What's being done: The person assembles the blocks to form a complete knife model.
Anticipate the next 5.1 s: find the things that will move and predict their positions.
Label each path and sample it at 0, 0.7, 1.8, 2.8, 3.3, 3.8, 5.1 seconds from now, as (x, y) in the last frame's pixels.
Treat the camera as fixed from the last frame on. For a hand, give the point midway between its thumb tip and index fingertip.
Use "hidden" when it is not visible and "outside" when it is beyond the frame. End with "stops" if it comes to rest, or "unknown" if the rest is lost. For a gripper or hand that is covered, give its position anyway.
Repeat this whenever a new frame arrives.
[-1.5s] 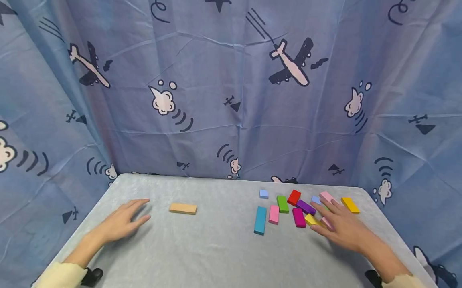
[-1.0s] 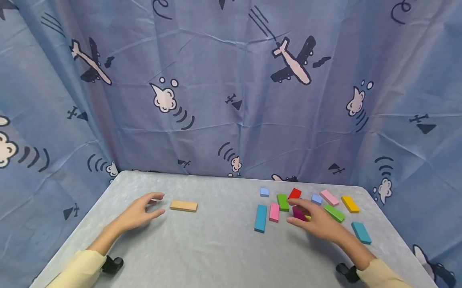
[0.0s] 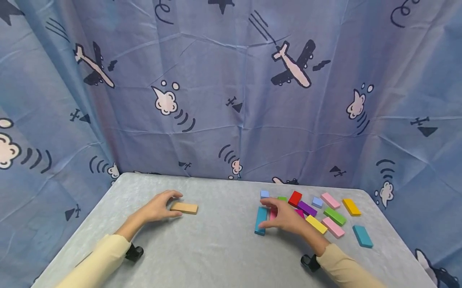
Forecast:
long blue block: (261, 220) (261, 220) (260, 220) (259, 215) (253, 211) (249, 240) (248, 241)
right hand: (267, 212) (264, 216) (265, 218) (263, 213) (257, 208) (254, 212) (254, 236)

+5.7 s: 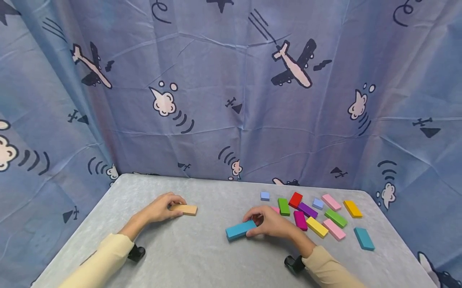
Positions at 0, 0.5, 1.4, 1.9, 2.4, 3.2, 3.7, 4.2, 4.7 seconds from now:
long blue block: (241, 230) (230, 218) (214, 210) (210, 211) stops
right hand: (252, 228) (242, 217) (225, 211) (222, 212) (220, 213) (232, 209) (268, 206) (283, 210) (279, 214)

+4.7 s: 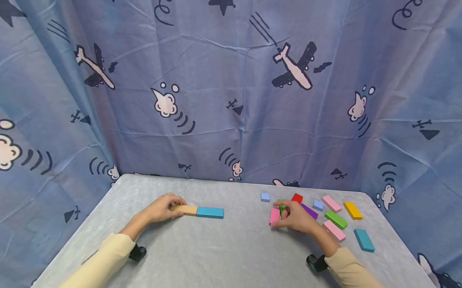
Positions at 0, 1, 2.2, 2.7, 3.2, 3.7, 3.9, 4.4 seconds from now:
bright pink block: (274, 217) (268, 214) (250, 212) (243, 210) (247, 210) (246, 212) (241, 213) (233, 214)
right hand: (280, 215) (273, 214) (255, 210) (246, 210) (253, 211) (252, 213) (247, 214) (240, 215)

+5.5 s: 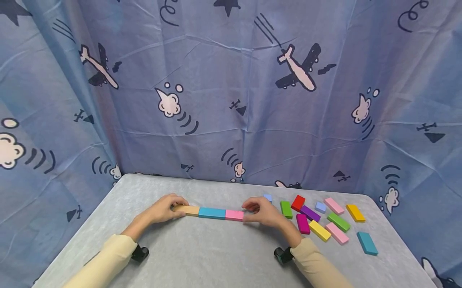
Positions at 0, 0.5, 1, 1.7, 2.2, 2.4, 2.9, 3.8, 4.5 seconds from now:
green block: (287, 209) (287, 209) (287, 209) (287, 210) (287, 207) (287, 207) (286, 215) (283, 219) (272, 221)
right hand: (250, 213) (281, 203) (289, 204) (288, 208) (289, 202) (289, 203) (288, 215) (284, 220) (275, 221)

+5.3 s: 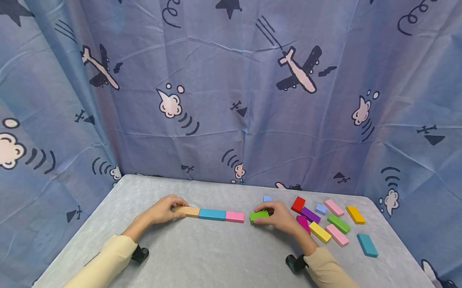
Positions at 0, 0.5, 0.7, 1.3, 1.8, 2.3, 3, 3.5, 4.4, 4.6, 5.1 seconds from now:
right hand: (262, 217) (258, 217) (261, 218) (262, 218) (261, 218) (261, 218) (263, 218) (288, 212) (308, 220) (308, 221) (307, 224)

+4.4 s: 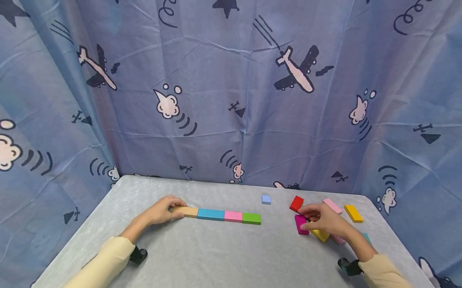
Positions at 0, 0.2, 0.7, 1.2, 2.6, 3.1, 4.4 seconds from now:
magenta block: (302, 225) (302, 225) (301, 225) (301, 224) (292, 223) (284, 223) (272, 220)
right hand: (307, 219) (306, 220) (305, 223) (305, 225) (294, 222) (287, 221) (279, 221)

